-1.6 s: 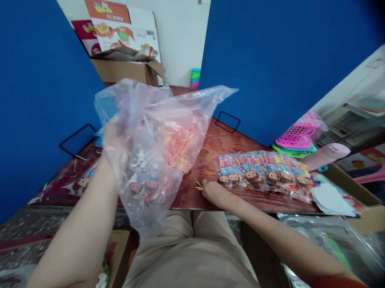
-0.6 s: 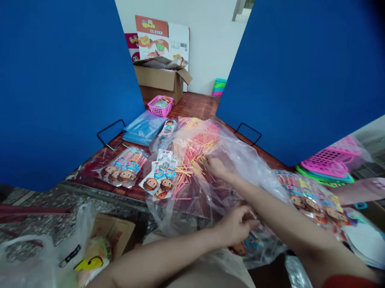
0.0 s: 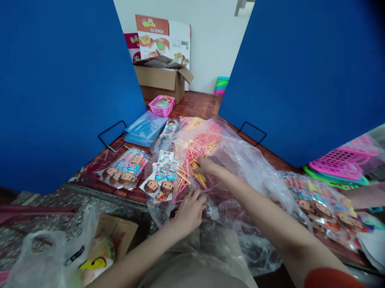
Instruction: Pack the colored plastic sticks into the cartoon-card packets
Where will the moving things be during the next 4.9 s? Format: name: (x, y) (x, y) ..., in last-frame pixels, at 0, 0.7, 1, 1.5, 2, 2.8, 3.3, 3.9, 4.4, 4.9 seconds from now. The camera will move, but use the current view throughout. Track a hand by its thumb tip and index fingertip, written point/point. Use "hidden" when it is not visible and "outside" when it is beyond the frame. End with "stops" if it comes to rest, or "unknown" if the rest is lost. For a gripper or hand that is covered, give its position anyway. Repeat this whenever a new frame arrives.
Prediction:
cartoon-card packet: (180, 211) (182, 191) (191, 188) (197, 194) (200, 198) (204, 195) (205, 194) (203, 194) (193, 192) (198, 198)
bunch of yellow plastic sticks: (197, 166) (205, 166) (207, 171) (221, 163) (227, 161) (215, 167) (207, 183) (206, 184) (195, 183) (201, 189)
single yellow plastic stick: hidden hidden hidden hidden (215, 185) (215, 185) (215, 185) (215, 185) (211, 183) (222, 163)
left hand: (201, 205)/(204, 206) (184, 173)/(180, 175) (192, 174)/(188, 176) (199, 179)/(197, 182) (203, 183)/(202, 184) (206, 180)/(205, 178) (206, 177)/(207, 177) (204, 175)/(205, 175) (201, 182)/(195, 178) (202, 183)/(199, 180)
right hand: (196, 171)/(198, 165) (202, 162)/(201, 166) (203, 164)/(205, 167) (216, 164)/(214, 167) (227, 158)/(217, 163) (215, 162)/(207, 162) (214, 171)/(208, 174) (217, 165)/(214, 169) (211, 183)/(208, 182) (220, 165)/(223, 158)

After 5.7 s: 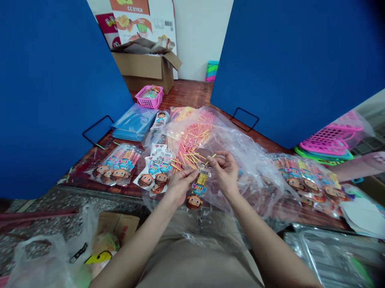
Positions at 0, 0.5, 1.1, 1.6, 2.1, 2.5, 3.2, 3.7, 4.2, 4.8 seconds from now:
cartoon-card packet: (199, 188) (197, 189) (124, 161) (126, 158) (121, 164) stops
cartoon-card packet: (164, 167) (164, 167) (164, 167) (164, 167) (160, 160) (156, 164) (161, 177) (167, 178) (168, 178) (177, 183)
bunch of yellow plastic sticks: (202, 179) (201, 180) (126, 154) stops
single yellow plastic stick: (211, 159) (202, 174) hidden hidden hidden hidden hidden hidden hidden hidden
bunch of yellow-orange plastic sticks: hidden hidden hidden hidden hidden hidden (194, 158) (192, 157) (197, 158) (203, 157)
left hand: (202, 172)/(202, 172) (201, 172)/(201, 172) (125, 150)/(124, 151) (126, 154)/(122, 147) (161, 151)/(160, 152) (152, 150)/(149, 155) (161, 162)/(156, 168) (170, 166)/(168, 167) (169, 165)/(168, 166) (180, 169)/(178, 171)
right hand: (211, 158)/(216, 156) (201, 171)/(206, 171) (181, 164)/(182, 166) (171, 155)/(172, 153) (167, 148)/(170, 147) (177, 171)/(180, 165) (194, 151)/(197, 154) (192, 169)/(193, 162) (194, 161)/(195, 162) (198, 153)/(197, 160)

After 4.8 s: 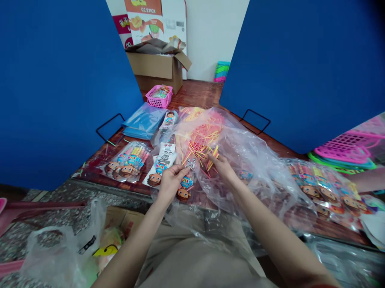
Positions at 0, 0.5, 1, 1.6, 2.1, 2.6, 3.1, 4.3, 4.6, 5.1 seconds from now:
cartoon-card packet: (186, 182) (185, 183) (184, 181) (187, 185) (192, 189) (194, 189) (195, 187) (197, 173) (196, 174) (194, 179)
bunch of yellow-orange plastic sticks: (212, 158) (211, 159) (213, 154) (210, 159) (216, 153) (211, 154) (207, 159) (199, 165) (199, 167) (198, 172)
left hand: (190, 168)/(188, 170) (190, 169)/(188, 170) (188, 168)/(186, 170) (193, 172)/(190, 172) (198, 175)/(196, 176) (200, 175)/(198, 174) (201, 175)/(199, 174) (197, 161)/(198, 161) (199, 161)/(200, 162) (201, 162)/(200, 161)
right hand: (208, 153)/(206, 160) (207, 153)/(207, 155) (208, 155)/(207, 156) (208, 157)/(205, 160) (215, 147)/(209, 152) (211, 147)/(204, 157) (207, 153)/(201, 159) (211, 157)/(206, 155) (205, 160)/(207, 158) (200, 165)/(208, 166)

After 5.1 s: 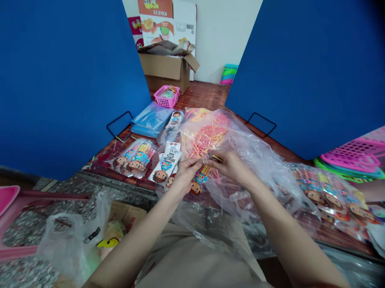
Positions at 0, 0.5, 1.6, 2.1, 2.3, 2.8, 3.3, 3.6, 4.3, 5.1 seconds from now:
cartoon-card packet: (200, 176) (201, 170) (141, 159) (136, 155) stops
cartoon-card packet: (167, 163) (167, 163) (167, 163) (168, 160) (172, 160) (176, 158) (168, 163) (170, 167) (175, 178) (177, 178)
bunch of yellow-orange plastic sticks: (205, 170) (204, 162) (145, 149) (142, 147) stops
left hand: (206, 161)/(206, 160) (208, 173)/(206, 167) (137, 151)/(129, 147) (167, 151)/(164, 144) (176, 147)/(173, 152) (171, 149)/(174, 142) (170, 147)/(165, 151) (176, 155)/(169, 156) (183, 160)/(176, 164) (185, 161)/(179, 167)
right hand: (206, 163)/(213, 166) (203, 165)/(210, 167) (172, 155)/(179, 152) (177, 146)/(176, 146) (187, 145)/(188, 150) (212, 153)/(211, 155) (204, 156)/(206, 155) (211, 148)/(212, 146) (209, 150)/(201, 144) (202, 151)/(203, 152)

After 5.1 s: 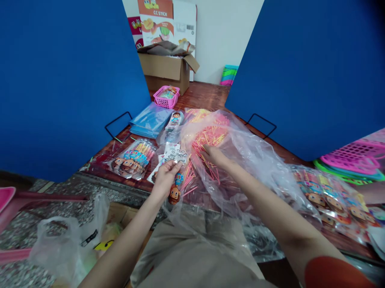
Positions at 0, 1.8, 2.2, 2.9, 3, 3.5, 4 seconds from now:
cartoon-card packet: (177, 181) (180, 187) (180, 186) (182, 186) (184, 186) (185, 192) (190, 192)
bunch of pink and orange plastic sticks: hidden (203, 153) (212, 151) (212, 162) (221, 154) (213, 164) (214, 162)
left hand: (185, 163)/(178, 169) (187, 170)/(182, 172) (187, 170)/(182, 172) (189, 170)/(186, 172) (191, 171)/(187, 173) (196, 175)/(192, 179) (200, 178)/(197, 179)
right hand: (202, 153)/(203, 153) (199, 159)/(200, 157) (208, 148)/(208, 155) (211, 158)/(210, 158) (215, 156)/(213, 156) (212, 160)/(211, 160) (210, 157)/(214, 154)

